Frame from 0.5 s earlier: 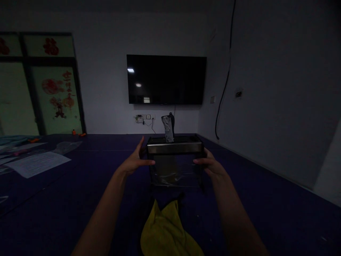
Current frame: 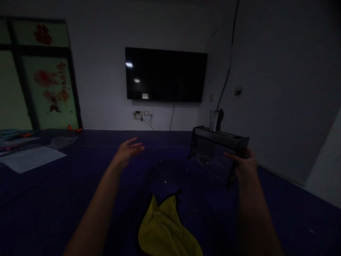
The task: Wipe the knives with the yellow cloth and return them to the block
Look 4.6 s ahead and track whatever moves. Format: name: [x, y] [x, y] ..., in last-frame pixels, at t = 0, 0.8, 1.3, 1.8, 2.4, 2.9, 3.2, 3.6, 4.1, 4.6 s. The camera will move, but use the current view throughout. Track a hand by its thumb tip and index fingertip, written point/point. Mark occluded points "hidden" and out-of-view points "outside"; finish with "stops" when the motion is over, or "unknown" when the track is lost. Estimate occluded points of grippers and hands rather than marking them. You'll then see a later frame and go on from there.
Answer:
black knife block: [217, 155] [231, 166] [231, 167] [232, 166] stops
steel cleaver with patterned handle: [212, 134] [225, 145] [224, 145] [225, 144] [227, 143] stops
left hand: [143, 150]/[139, 139] [145, 155]/[146, 143] [145, 154]/[147, 143] [147, 150]/[145, 151] [167, 146]/[181, 160] [170, 154]/[180, 166] [168, 151]/[181, 165] [171, 151]/[178, 162] [176, 154]/[182, 163] [169, 147]/[170, 160]
right hand: [225, 153]/[239, 146] [233, 161]/[253, 160] [232, 161]/[254, 159] [228, 159]/[266, 159] [167, 152]/[154, 156] [158, 161]/[157, 176] [155, 158]/[149, 171] [160, 164]/[160, 169] [172, 159]/[169, 166] [159, 165]/[166, 170]

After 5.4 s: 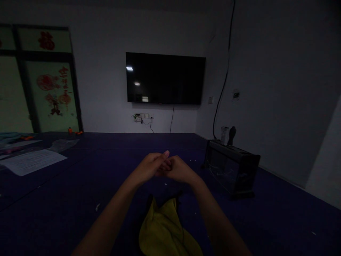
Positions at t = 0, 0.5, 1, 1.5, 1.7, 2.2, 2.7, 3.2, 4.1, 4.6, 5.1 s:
yellow and grey cloth: [165, 230] [165, 230] [165, 230] [165, 230] [165, 230] [165, 230] [165, 230] [165, 230] [173, 176] [218, 191] [236, 205]
left hand: [169, 152]/[171, 166] [163, 147]/[172, 166] [157, 142]/[171, 166] [159, 144]/[168, 165] [161, 146]/[167, 166] [168, 156]/[168, 174] [168, 157]/[165, 175] [167, 155]/[161, 171] [163, 151]/[160, 165] [167, 154]/[163, 168] [172, 160]/[164, 172]
right hand: [158, 176]/[163, 176] [160, 174]/[165, 177] [158, 179]/[163, 177] [160, 181]/[166, 178] [161, 179]/[166, 176] [163, 178]/[166, 177] [163, 177]/[166, 176] [165, 195]/[160, 186] [194, 156]/[190, 156] [233, 179]/[237, 182] [235, 163]/[240, 170]

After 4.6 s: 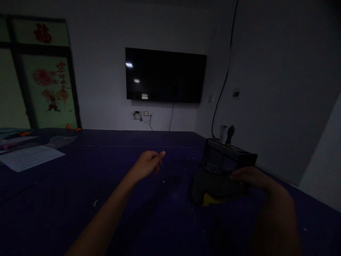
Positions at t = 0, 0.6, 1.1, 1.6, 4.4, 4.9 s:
black knife block: [229, 162] [229, 162] [229, 162] [229, 162] [229, 156] [223, 137]
yellow and grey cloth: [216, 188] [233, 202] stops
steel cleaver with patterned handle: [223, 143] [223, 143] [223, 143] [223, 143] [225, 139] [222, 119]
left hand: [165, 152]/[161, 166] [170, 157]/[162, 169] [176, 166]/[168, 175] [175, 164]/[164, 176] [144, 152]/[151, 150] [155, 150]/[152, 142]
right hand: [231, 177]/[234, 179] [233, 161]/[237, 168] [168, 174]/[166, 174] [167, 171]/[164, 175] [231, 154]/[258, 155] [231, 141]/[257, 130]

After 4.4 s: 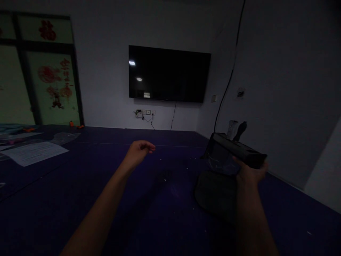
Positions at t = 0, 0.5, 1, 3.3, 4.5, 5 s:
black knife block: [233, 157] [228, 138] [173, 152] [116, 155] hidden [117, 157]
steel cleaver with patterned handle: [230, 140] [227, 119] [172, 133] [117, 136] hidden [118, 137]
left hand: [148, 151]/[155, 149] [158, 149]/[155, 140] unknown
right hand: [235, 155]/[263, 157] [237, 142]/[264, 132] [192, 148]/[195, 138] [193, 143]/[194, 142] [201, 146]/[202, 145] [213, 170]/[214, 169]

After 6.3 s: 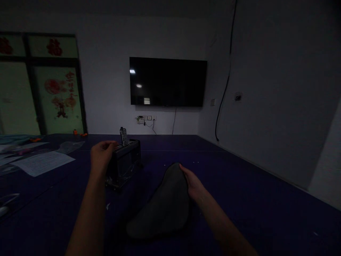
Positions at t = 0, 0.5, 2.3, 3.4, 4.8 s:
yellow and grey cloth: [166, 206] [177, 216] [189, 222] [208, 222] [188, 204]
steel cleaver with patterned handle: [125, 146] [125, 146] [133, 117] [169, 189] [162, 188]
right hand: [178, 165]/[174, 170] [173, 187]/[169, 193] [174, 187]/[172, 191] [191, 188]/[189, 185] [189, 176]/[186, 178]

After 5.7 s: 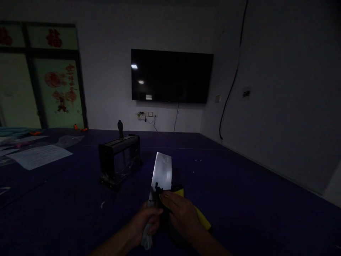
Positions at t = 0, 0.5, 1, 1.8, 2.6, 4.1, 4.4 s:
yellow and grey cloth: [184, 206] [184, 208] [185, 210] [181, 204] [180, 208] [182, 213] [183, 210]
steel cleaver with patterned handle: [160, 182] [162, 184] [162, 186] [158, 184] [157, 188] [162, 192] [154, 189]
left hand: [161, 209]/[156, 210] [164, 214]/[157, 218] [162, 219]/[156, 222] [162, 213]/[153, 217] [159, 210]/[153, 210] [161, 217]/[156, 215] [156, 208]/[152, 209]
right hand: [173, 210]/[157, 197] [167, 216]/[151, 200] [168, 222]/[151, 204] [170, 213]/[154, 191] [178, 206]/[162, 184] [184, 196]/[169, 179] [175, 207]/[158, 194]

